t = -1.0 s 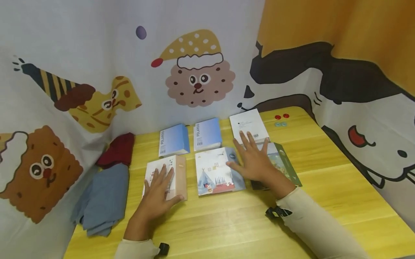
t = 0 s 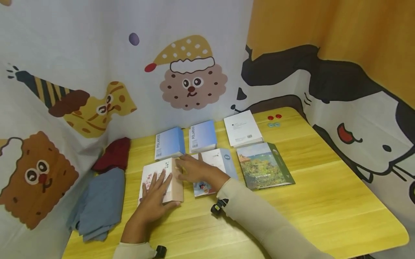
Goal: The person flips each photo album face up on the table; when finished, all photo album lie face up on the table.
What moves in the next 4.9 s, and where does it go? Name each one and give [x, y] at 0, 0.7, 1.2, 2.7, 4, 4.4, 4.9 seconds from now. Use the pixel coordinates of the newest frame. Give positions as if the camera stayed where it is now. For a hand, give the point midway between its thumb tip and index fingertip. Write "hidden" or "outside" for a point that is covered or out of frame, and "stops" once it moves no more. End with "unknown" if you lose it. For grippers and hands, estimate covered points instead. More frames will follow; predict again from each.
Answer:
left hand: [177, 188] [176, 188] [174, 188] [157, 183] [152, 182] [175, 181] [220, 181]
right hand: [176, 170] [176, 169] [176, 169] [165, 164] [177, 176] [202, 162] [221, 157]

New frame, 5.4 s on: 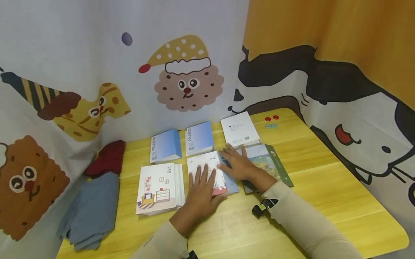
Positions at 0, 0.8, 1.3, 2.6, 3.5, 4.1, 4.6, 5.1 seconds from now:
white and blue photo album with tent illustration: [211, 175] [212, 173] [216, 167] [201, 170] [199, 173] [203, 174] stops
left hand: [222, 181] [221, 180] [213, 172] [193, 181] [189, 178] [196, 180] [196, 181] [207, 178]
right hand: [220, 158] [220, 156] [222, 148] [210, 166] [211, 168] [211, 171] [215, 167] [242, 152]

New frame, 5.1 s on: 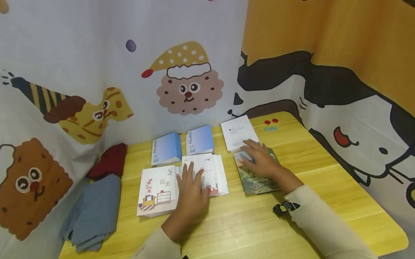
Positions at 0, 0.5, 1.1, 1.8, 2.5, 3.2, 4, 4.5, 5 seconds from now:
green landscape photo album: [261, 170] [262, 170] [262, 171] [263, 162] [247, 162] [254, 167] [255, 170] [251, 171] [254, 173]
left hand: [208, 179] [256, 182] [261, 182] [260, 176] [252, 170] [251, 172] [252, 178] [248, 183] [255, 174]
right hand: [242, 154] [263, 148] [268, 148] [275, 140] [256, 155] [254, 157] [256, 157] [257, 155] [261, 148]

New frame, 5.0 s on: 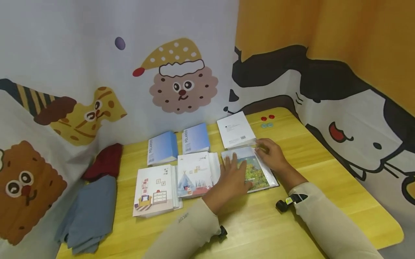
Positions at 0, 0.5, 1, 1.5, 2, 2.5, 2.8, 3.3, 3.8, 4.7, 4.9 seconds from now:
plain white photo album: [236, 130] [236, 130] [236, 130] [237, 128] [237, 123] [232, 122] [228, 128] [236, 132] stops
left hand: [251, 171] [245, 150] [243, 149] [240, 149] [243, 139] [235, 127] [226, 130] [230, 137] [224, 138] [200, 149] [200, 146]
right hand: [257, 145] [256, 138] [254, 136] [257, 131] [260, 129] [248, 133] [245, 138] [244, 141] [240, 143] [206, 145] [205, 144]

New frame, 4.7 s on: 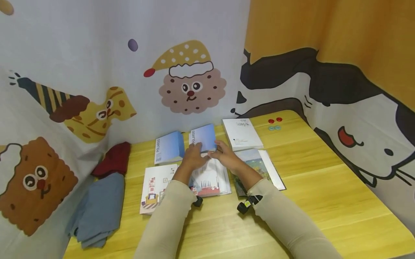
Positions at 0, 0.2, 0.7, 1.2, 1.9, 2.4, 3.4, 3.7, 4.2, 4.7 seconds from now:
blue gradient photo album: [202, 139] [202, 137] [208, 128] [200, 132] [200, 140] stops
blue gradient photo album: [169, 147] [169, 147] [169, 147] [169, 147] [169, 147] [169, 147] [169, 146] [170, 146] [169, 143] [161, 143]
left hand: [207, 149] [206, 147] [205, 139] [205, 145] [202, 144] [204, 145] [175, 150] [173, 150] [167, 146] [156, 142]
right hand: [213, 146] [212, 145] [209, 144] [208, 148] [208, 150] [209, 150] [209, 151] [208, 152] [207, 155] [207, 156]

